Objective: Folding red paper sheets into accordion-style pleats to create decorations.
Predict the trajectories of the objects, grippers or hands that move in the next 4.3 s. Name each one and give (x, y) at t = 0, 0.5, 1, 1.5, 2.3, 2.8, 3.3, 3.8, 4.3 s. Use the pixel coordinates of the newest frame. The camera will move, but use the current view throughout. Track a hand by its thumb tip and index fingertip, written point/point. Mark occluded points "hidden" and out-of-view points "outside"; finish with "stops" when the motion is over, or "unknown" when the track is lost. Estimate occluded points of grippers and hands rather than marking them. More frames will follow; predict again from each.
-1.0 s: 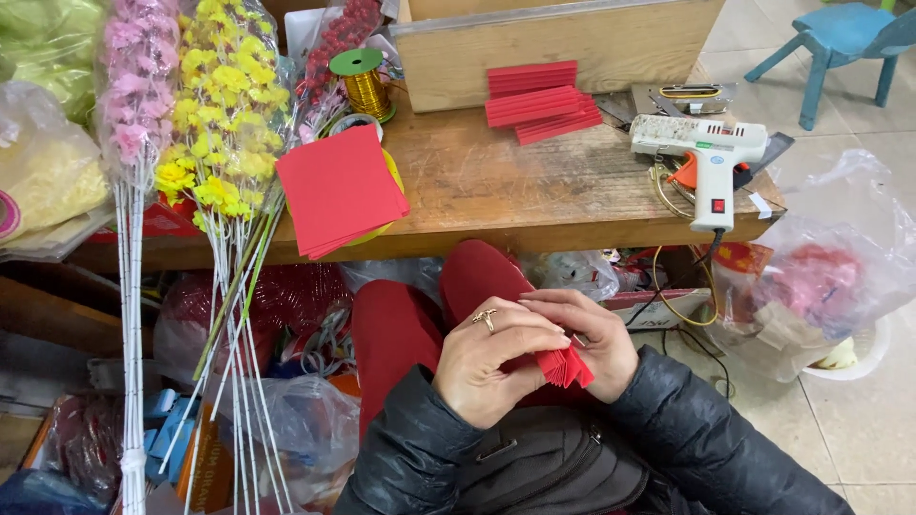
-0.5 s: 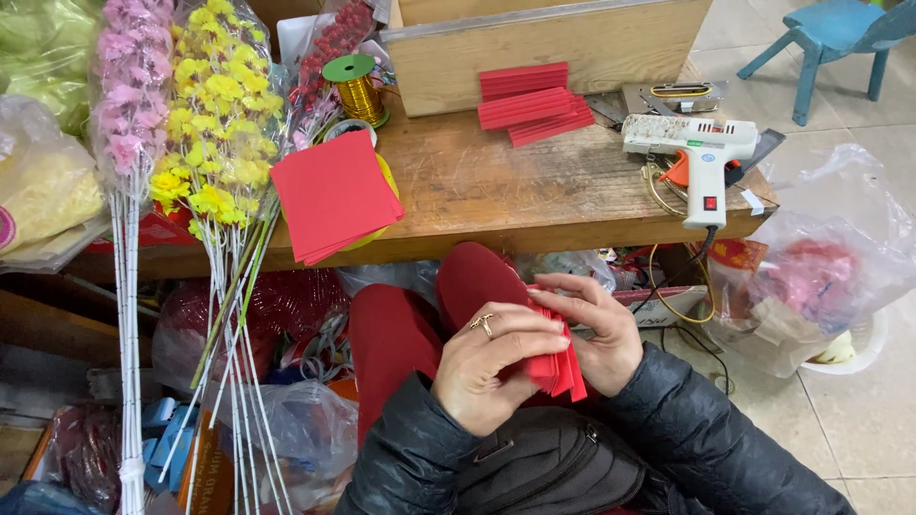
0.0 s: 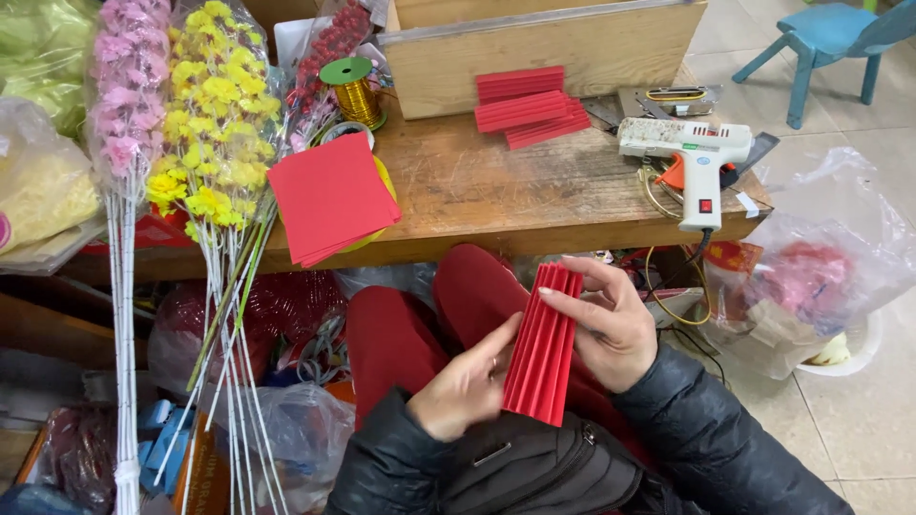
pleated red paper: (542, 343) (518, 338) (518, 331) (517, 335) (533, 327) (539, 346) (506, 178) (505, 103) (505, 103)
left hand: (510, 390)/(529, 315) (534, 364)/(520, 333) (527, 347)/(515, 330) (546, 359)/(532, 332) (517, 345)/(515, 333) (510, 339)/(511, 328) (468, 334)/(463, 317) (471, 347)/(468, 338) (471, 347)/(469, 339)
right hand: (561, 312)/(544, 296) (528, 333)/(521, 315) (529, 319)/(531, 314) (519, 332)/(515, 316) (524, 343)/(508, 324) (525, 346)/(507, 332) (517, 177)/(520, 188) (412, 216)/(404, 208) (377, 216)/(369, 217)

